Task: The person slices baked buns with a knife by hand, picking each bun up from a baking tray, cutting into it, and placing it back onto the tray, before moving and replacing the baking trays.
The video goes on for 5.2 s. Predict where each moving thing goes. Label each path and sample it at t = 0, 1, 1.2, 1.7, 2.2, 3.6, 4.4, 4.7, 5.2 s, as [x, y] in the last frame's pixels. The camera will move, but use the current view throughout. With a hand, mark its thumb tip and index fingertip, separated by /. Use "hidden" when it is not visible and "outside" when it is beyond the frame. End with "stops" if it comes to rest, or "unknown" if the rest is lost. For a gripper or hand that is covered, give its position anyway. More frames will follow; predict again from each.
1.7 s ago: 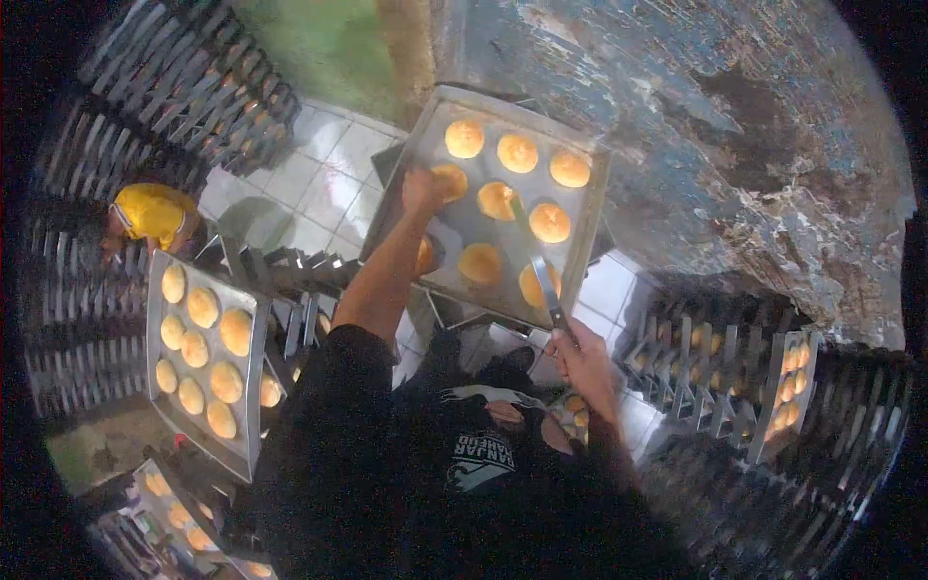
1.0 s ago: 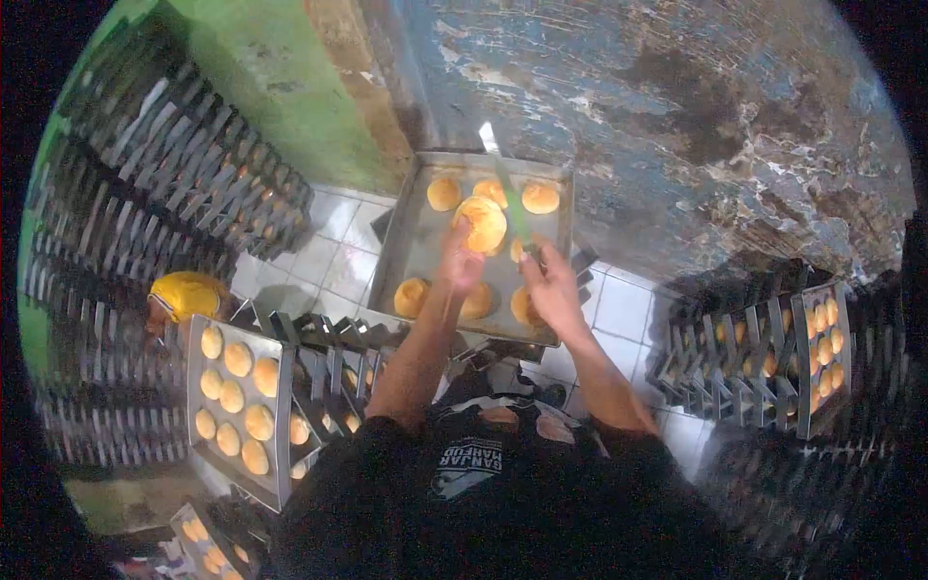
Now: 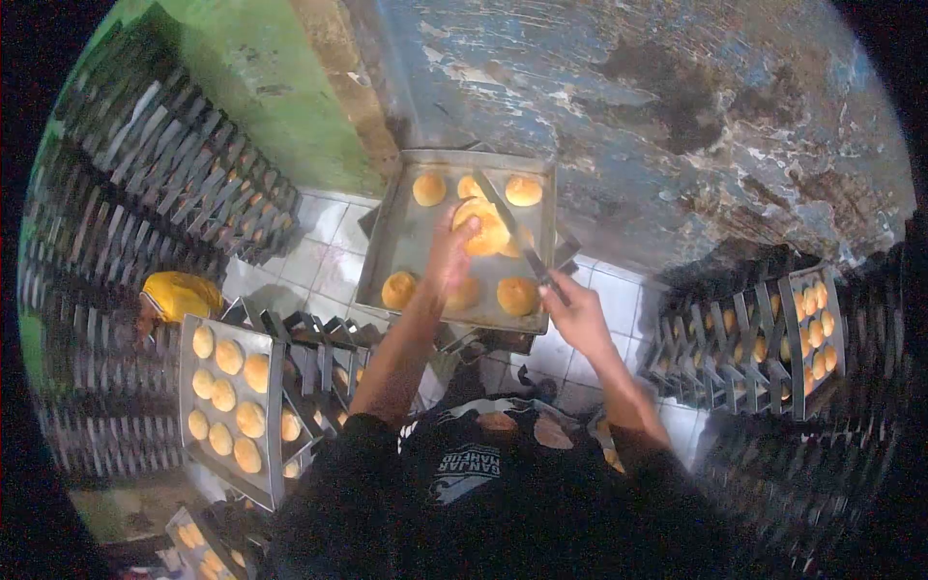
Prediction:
long knife with black handle: [519, 235] [526, 237] [525, 252] [514, 262] [498, 264] [509, 292] [514, 234] [522, 241] [533, 221]
round golden bun: [483, 226] [500, 236] [488, 238] [471, 238] [471, 237] [408, 243] stops
round golden bun: [429, 188] [429, 188] [429, 188] [429, 188] [429, 188] [434, 187] [478, 201] [487, 206] [512, 219]
left hand: [475, 217]/[474, 198] [501, 230]/[498, 212] [484, 229]/[485, 220] [469, 219]/[476, 214] [459, 217]/[471, 217] [446, 194]/[425, 180] [449, 180]/[477, 175] [459, 182]/[483, 176] [492, 188]/[511, 190]
right hand: [540, 283]/[544, 264] [554, 275]/[552, 255] [553, 287]/[547, 268] [546, 292]/[540, 274] [512, 288]/[509, 274] [528, 352]/[526, 348] [528, 289]/[533, 269] [539, 300]/[544, 277] [545, 280]/[550, 261]

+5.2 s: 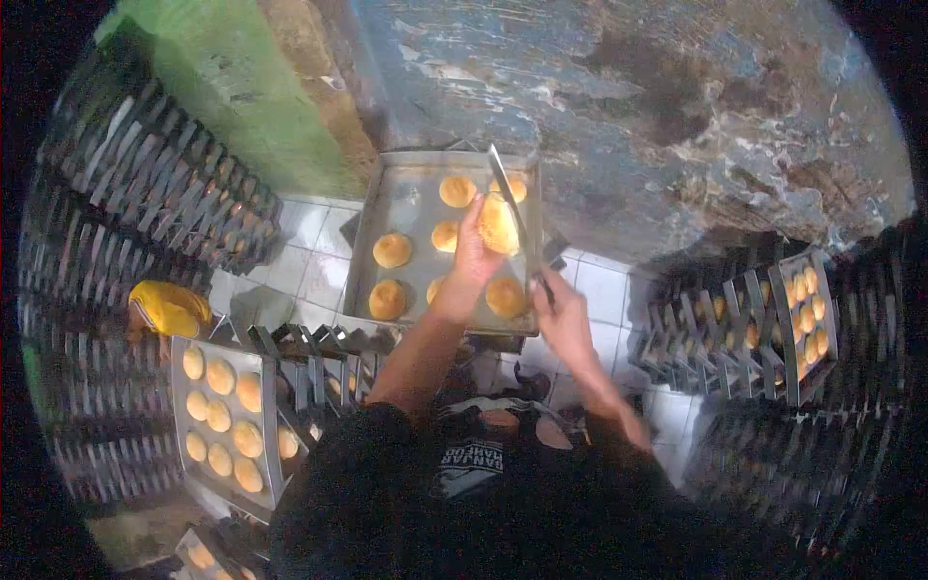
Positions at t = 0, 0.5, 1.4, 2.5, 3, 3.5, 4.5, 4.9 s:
long knife with black handle: [521, 228] [522, 249] [515, 241] [467, 250] [443, 261] [522, 286] [516, 234] [522, 240]
round golden bun: [499, 225] [486, 226] [505, 246] [465, 242] [424, 224] [398, 210] stops
round golden bun: [447, 236] [447, 236] [447, 236] [447, 236] [447, 236] [453, 230] [477, 222] [489, 231]
left hand: [477, 194]/[496, 195] [465, 192]/[483, 191] [497, 218]/[504, 214] [454, 211]/[455, 205] [406, 196]/[412, 197] [457, 225]/[450, 215] [467, 207]/[477, 196] [484, 217]/[489, 205]
right hand: [536, 289]/[540, 267] [544, 303]/[547, 278] [538, 296]/[541, 273] [486, 281]/[485, 259] [460, 286]/[465, 275] [536, 334]/[538, 327] [538, 290]/[536, 268] [549, 295]/[543, 273]

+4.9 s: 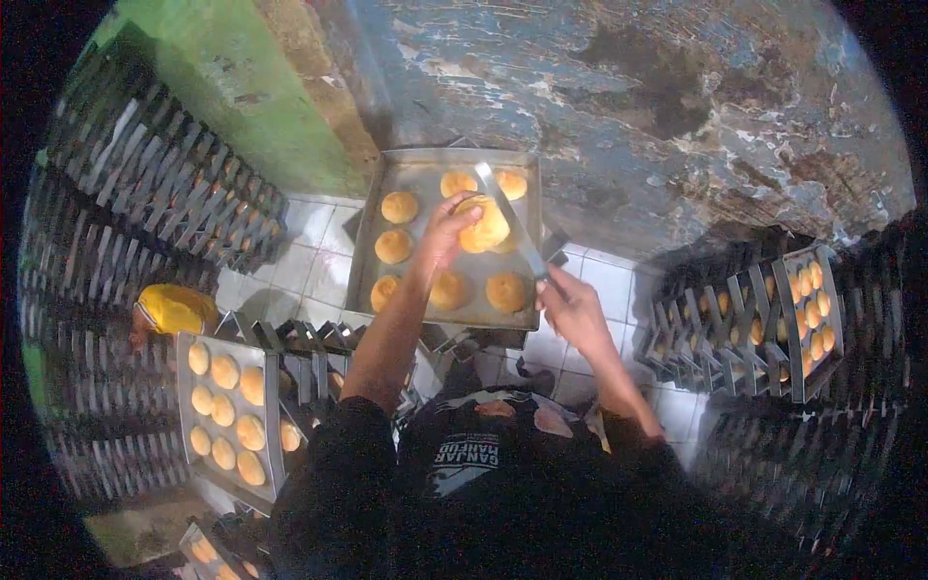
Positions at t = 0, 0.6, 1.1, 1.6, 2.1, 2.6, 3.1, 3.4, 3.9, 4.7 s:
long knife with black handle: [518, 232] [521, 236] [519, 259] [515, 254] [510, 269] [500, 255] [477, 267] [465, 259] [496, 223] [559, 253]
round golden bun: [483, 223] [495, 241] [480, 241] [496, 244] [482, 241] [491, 237] [464, 232] [459, 226] [439, 228] [444, 233]
left hand: [479, 210]/[485, 198] [501, 232]/[506, 221] [481, 226]/[488, 211] [494, 222]/[497, 214] [481, 217]/[489, 216] [480, 212]/[491, 220] [441, 205]/[458, 213] [432, 207]/[453, 214] [419, 209]/[429, 218] [518, 252]/[507, 230]
right hand: [544, 286]/[539, 266] [547, 285]/[544, 265] [550, 309]/[545, 294] [535, 287]/[533, 268] [532, 310]/[529, 303] [510, 287]/[511, 266] [495, 301]/[496, 286] [478, 283]/[480, 263] [516, 276]/[513, 267] [562, 299]/[561, 289]

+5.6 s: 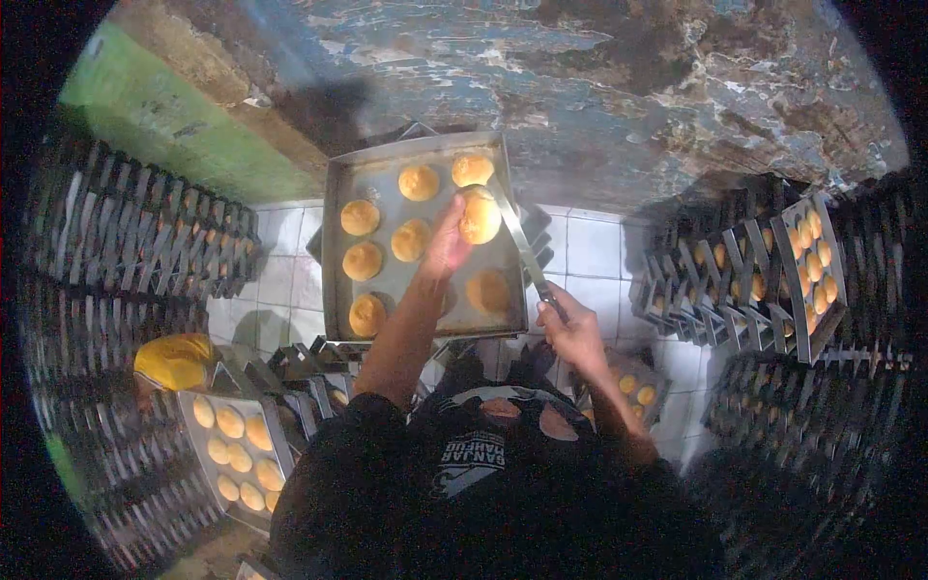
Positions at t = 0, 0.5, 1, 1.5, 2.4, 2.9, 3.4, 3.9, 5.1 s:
long knife with black handle: [523, 249] [524, 242] [534, 261] [520, 252] [515, 272] [519, 293] [510, 281] [550, 329] [518, 234]
round golden bun: [478, 215] [486, 217] [498, 239] [501, 248] [491, 246] [490, 253] [499, 250] [480, 233] [475, 235]
round golden bun: [471, 170] [471, 170] [471, 170] [471, 170] [471, 170] [471, 170] [471, 170] [471, 170] [461, 190]
left hand: [452, 196]/[474, 190] [469, 200]/[485, 191] [490, 224]/[501, 212] [500, 236]/[500, 216] [471, 223]/[462, 203] [495, 242]/[471, 199] [500, 237]/[481, 206] [468, 208]/[458, 197] [428, 168]/[453, 165]
right hand: [543, 305]/[544, 282] [541, 302]/[543, 276] [545, 315]/[545, 291] [533, 305]/[533, 282] [533, 328]/[531, 305] [539, 337]/[534, 313] [521, 311]/[516, 291] [570, 367]/[565, 366] [527, 286]/[529, 261]

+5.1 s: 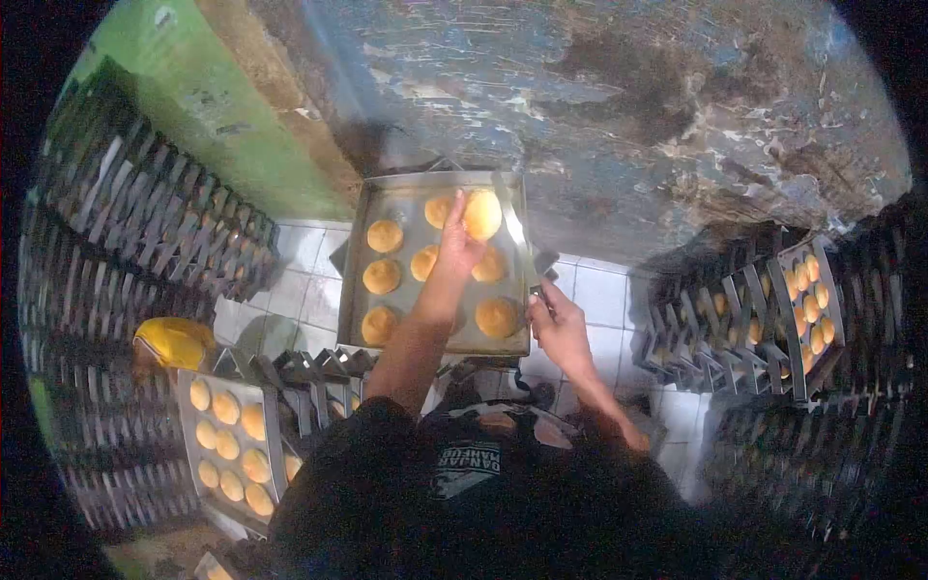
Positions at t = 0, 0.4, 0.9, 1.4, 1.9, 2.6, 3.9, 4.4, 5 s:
long knife with black handle: [528, 254] [532, 270] [538, 265] [536, 264] [534, 296] [530, 266] [550, 324] [516, 263] [512, 277]
round golden bun: [481, 215] [489, 222] [511, 250] [510, 251] [501, 251] [526, 261] [498, 211] stops
round golden bun: [439, 212] [439, 212] [439, 212] [439, 212] [439, 212] [439, 212] [445, 213] [458, 220] [468, 232]
left hand: [456, 191]/[477, 192] [466, 197]/[484, 199] [503, 223]/[512, 224] [504, 225]/[510, 223] [500, 226]/[506, 225] [523, 235]/[531, 238] [447, 200]/[430, 195] [439, 202]/[452, 203] [439, 205]/[460, 206]
right hand: [532, 300]/[536, 279] [541, 322]/[544, 296] [546, 316]/[548, 288] [545, 312]/[547, 288] [546, 340]/[546, 312] [541, 312]/[544, 289] [558, 373]/[560, 370] [529, 315]/[531, 294] [530, 342]/[531, 320]

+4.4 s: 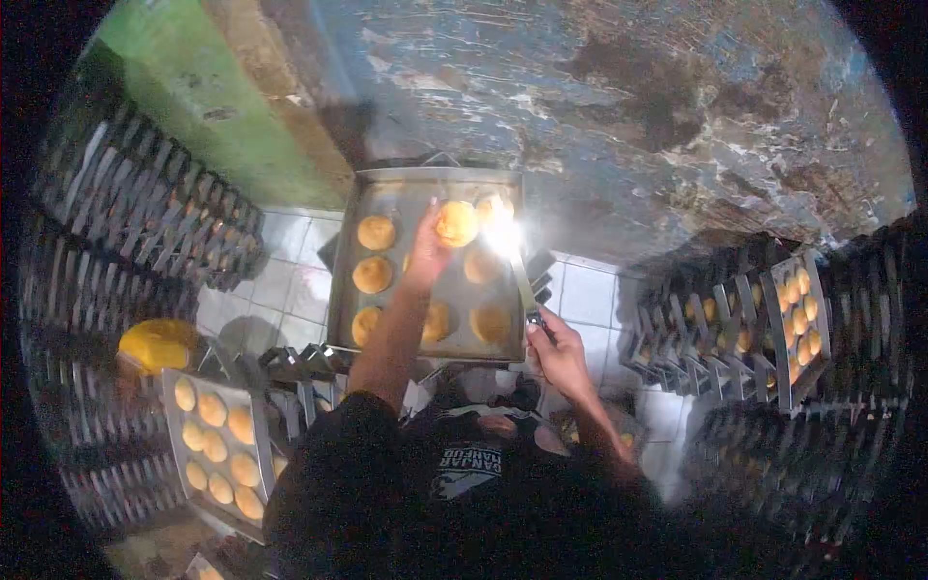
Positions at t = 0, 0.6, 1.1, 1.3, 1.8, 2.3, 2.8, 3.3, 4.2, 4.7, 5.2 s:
long knife with black handle: [519, 273] [515, 288] [521, 281] [521, 302] [531, 280] [533, 299] [515, 301] [487, 298] [562, 430] [571, 493] [553, 495]
round golden bun: [457, 222] [470, 237] [486, 261] [479, 256] [517, 281] [512, 278] [489, 263] [473, 255] [476, 241] hidden hidden
left hand: [438, 203]/[451, 203] [440, 208]/[462, 209] [462, 226]/[480, 227] [455, 222]/[471, 223] [507, 251]/[517, 248] [505, 250]/[510, 236] [481, 238]/[487, 224] [455, 231]/[465, 225] [527, 263]/[514, 236] [576, 454]/[577, 448] [562, 439]/[558, 433]
right hand: [531, 328]/[532, 304] [532, 355]/[533, 332] [538, 347]/[540, 322] [541, 358]/[543, 332] [546, 327]/[542, 301] [551, 339]/[546, 313] [537, 348]/[534, 327] [496, 325]/[495, 305] [549, 461]/[549, 460] [549, 509]/[546, 509] [543, 503]/[539, 504]

